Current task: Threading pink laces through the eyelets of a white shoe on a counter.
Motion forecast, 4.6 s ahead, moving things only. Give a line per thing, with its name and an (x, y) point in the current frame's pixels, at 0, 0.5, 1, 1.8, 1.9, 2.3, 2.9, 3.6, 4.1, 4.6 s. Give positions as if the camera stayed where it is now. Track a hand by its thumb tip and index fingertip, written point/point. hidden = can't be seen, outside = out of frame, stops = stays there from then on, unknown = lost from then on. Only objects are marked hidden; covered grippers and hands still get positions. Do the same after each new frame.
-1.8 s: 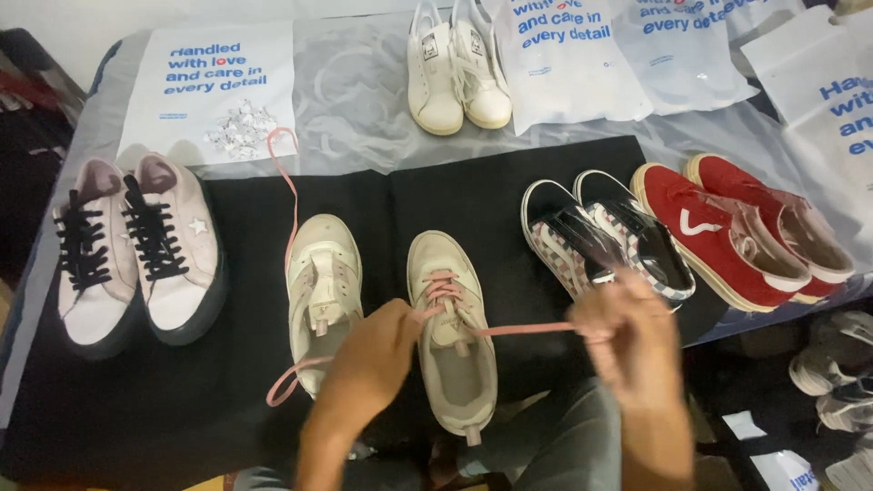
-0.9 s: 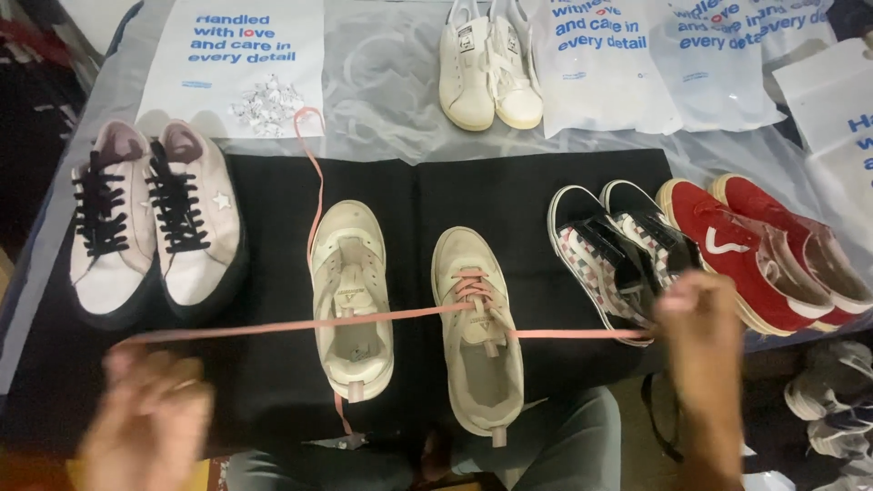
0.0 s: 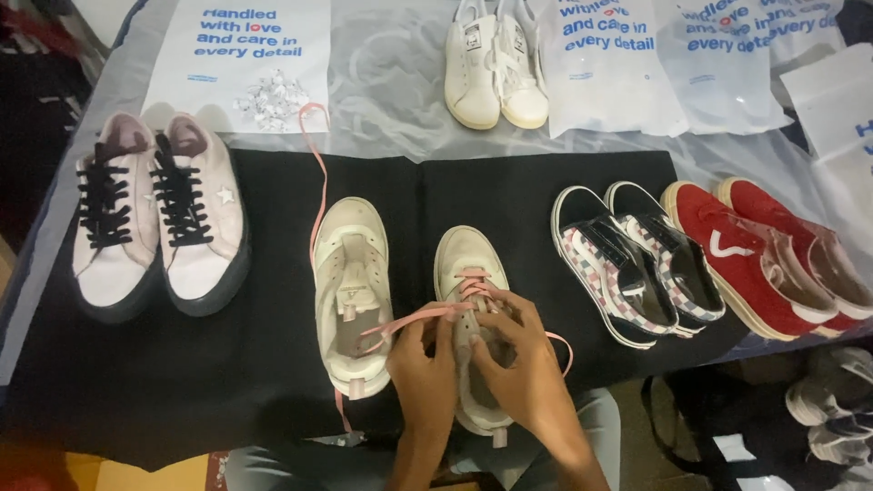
pink shoelace: (471, 293) (472, 293) (473, 294) (478, 293) (478, 293) (481, 293) (483, 291) (490, 286) (483, 283) (475, 289)
left hand: (449, 313)/(456, 309) (452, 319)/(456, 310) (480, 327)/(472, 315) (469, 324)/(467, 310) (469, 324)/(466, 310) (468, 325)/(465, 309) (465, 320)/(469, 313) (469, 305)/(470, 306) (468, 308)/(482, 309) (467, 325)/(467, 305)
right hand: (476, 342)/(468, 320) (475, 341)/(467, 321) (486, 331)/(475, 314) (520, 349)/(520, 361) (535, 356)/(534, 368) (600, 386)/(599, 388) (779, 453)/(779, 461) (509, 342)/(497, 315) (485, 330)/(482, 322) (483, 360)/(486, 356)

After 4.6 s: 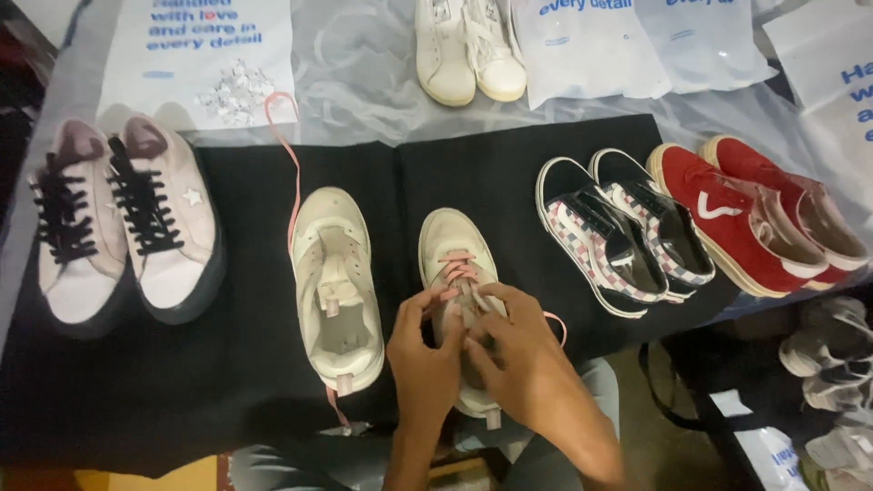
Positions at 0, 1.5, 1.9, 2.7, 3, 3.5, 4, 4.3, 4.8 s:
pink shoelace: (458, 273) (464, 274) (469, 277) (469, 278) (467, 278) (470, 274) (476, 276) (486, 276) (475, 279)
left hand: (453, 311)/(452, 290) (450, 322)/(441, 289) (442, 321)/(440, 304) (464, 315)/(461, 311) (465, 315)/(475, 309) (471, 332)/(478, 318) (414, 359)/(450, 311) (428, 333)/(444, 326) (459, 354)/(489, 315)
right hand: (471, 344)/(474, 340) (504, 337)/(498, 303) (516, 333)/(501, 302) (514, 336)/(508, 321) (511, 344)/(517, 340) (492, 363)/(499, 355) (491, 453)/(494, 415) (627, 398)/(574, 380) (669, 332)/(629, 336)

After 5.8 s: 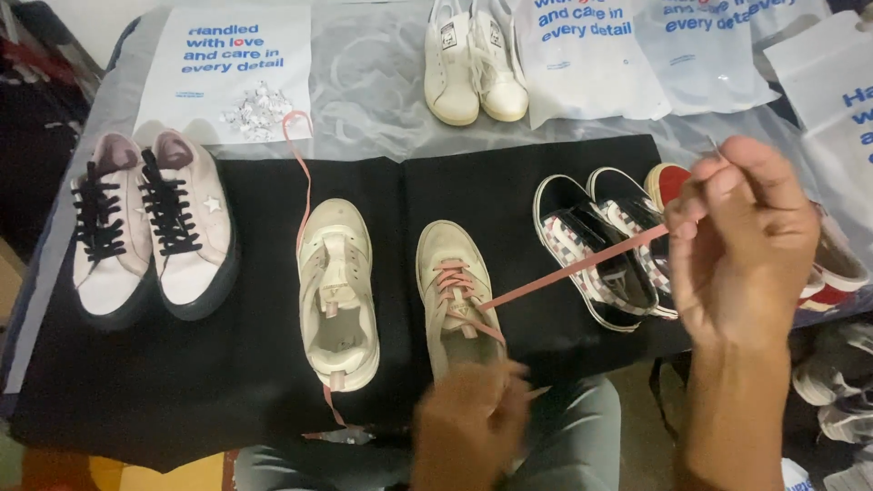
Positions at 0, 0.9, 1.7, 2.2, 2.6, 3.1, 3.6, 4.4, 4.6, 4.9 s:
left hand: (521, 384)/(521, 372) (426, 330)/(427, 316) (420, 330)/(430, 312) (407, 327)/(421, 320) (331, 308)/(331, 300) (211, 315)/(201, 308) (182, 329)/(174, 319) (421, 310)/(403, 344) (433, 308)/(420, 351) (433, 317)/(428, 335)
right hand: (707, 174)/(725, 142) (460, 334)/(453, 327) (449, 321)/(446, 315) (476, 344)/(469, 294) (479, 346)/(468, 303) (475, 343)/(472, 301) (481, 348)/(471, 304) (468, 343)/(447, 326) (471, 345)/(447, 327) (476, 349)/(446, 336)

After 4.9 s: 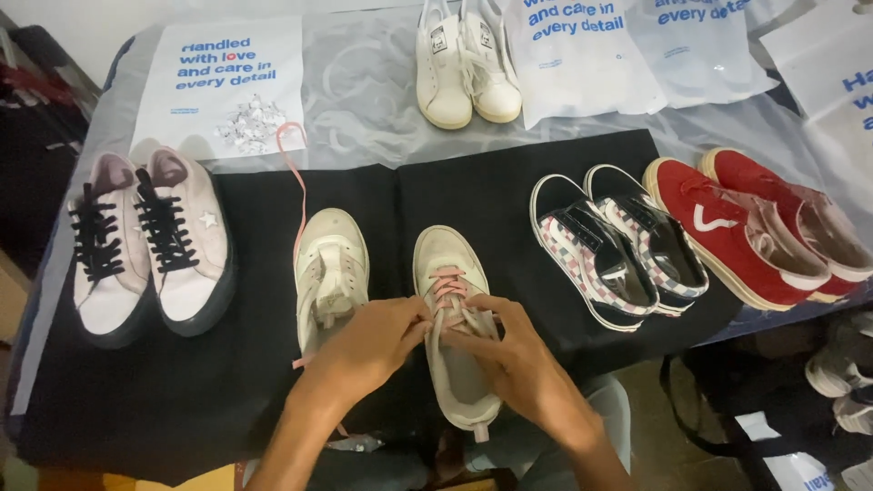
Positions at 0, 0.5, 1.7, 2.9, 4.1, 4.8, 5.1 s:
left hand: (429, 324)/(425, 342) (421, 310)/(407, 345) (427, 328)/(432, 331) (424, 318)/(404, 348) (419, 379)/(412, 395) (467, 338)/(468, 335) (466, 332)/(466, 331)
right hand: (475, 354)/(443, 342) (471, 348)/(454, 326) (487, 349)/(450, 330) (478, 343)/(468, 313) (576, 332)/(561, 355) (489, 328)/(491, 304) (495, 325)/(489, 312)

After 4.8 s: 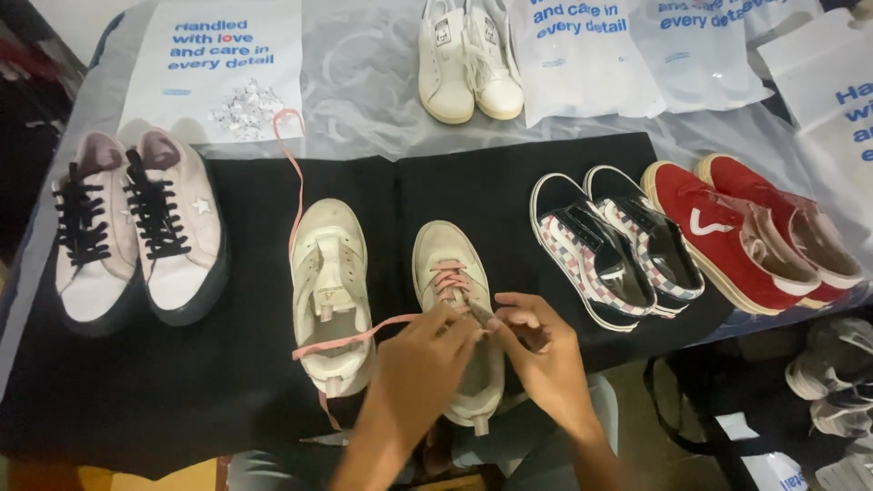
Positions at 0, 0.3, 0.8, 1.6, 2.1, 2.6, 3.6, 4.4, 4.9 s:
left hand: (471, 333)/(472, 330) (470, 327)/(470, 326) (470, 319)/(469, 318) (468, 316)/(469, 327) (470, 312)/(467, 320) (475, 327)/(472, 315) (476, 334)/(468, 311) (470, 337)/(457, 309) (439, 357)/(428, 332)
right hand: (492, 324)/(494, 300) (498, 321)/(492, 308) (496, 323)/(491, 307) (488, 330)/(487, 314) (489, 315)/(481, 315) (597, 275)/(593, 271) (777, 263)/(778, 262) (813, 289)/(797, 297) (557, 339)/(541, 331)

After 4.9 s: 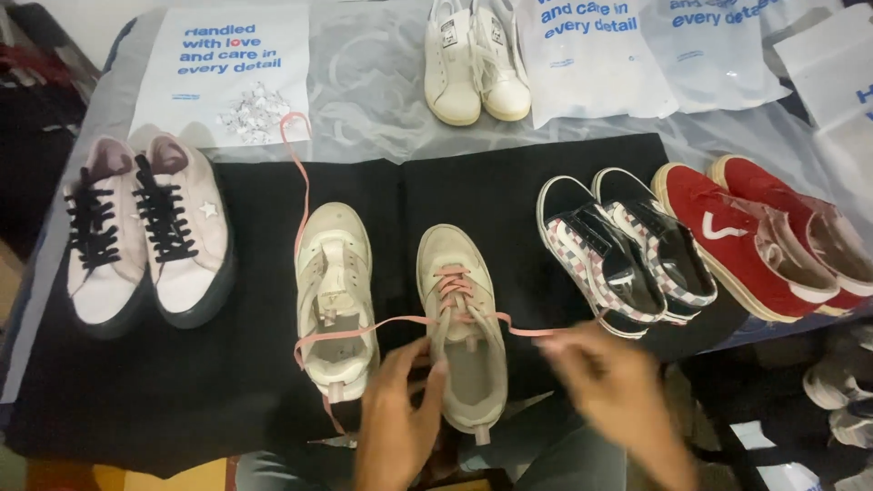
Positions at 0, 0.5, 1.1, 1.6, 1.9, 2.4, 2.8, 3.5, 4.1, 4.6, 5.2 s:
left hand: (441, 363)/(431, 338) (408, 315)/(438, 316) (414, 253)/(445, 256) (430, 173)/(442, 158) (451, 168)/(452, 161) (457, 179)/(460, 187) (488, 237)/(486, 212) (227, 291)/(268, 269) (407, 330)/(403, 298) (431, 326)/(436, 331) (444, 288)/(468, 287)
right hand: (561, 347)/(545, 338) (525, 301)/(499, 307) (530, 224)/(496, 241) (507, 153)/(471, 162) (471, 177)/(461, 141) (461, 207)/(461, 178) (474, 198)/(476, 185) (655, 237)/(650, 245) (505, 312)/(488, 290) (489, 322)/(490, 330) (509, 293)/(492, 304)

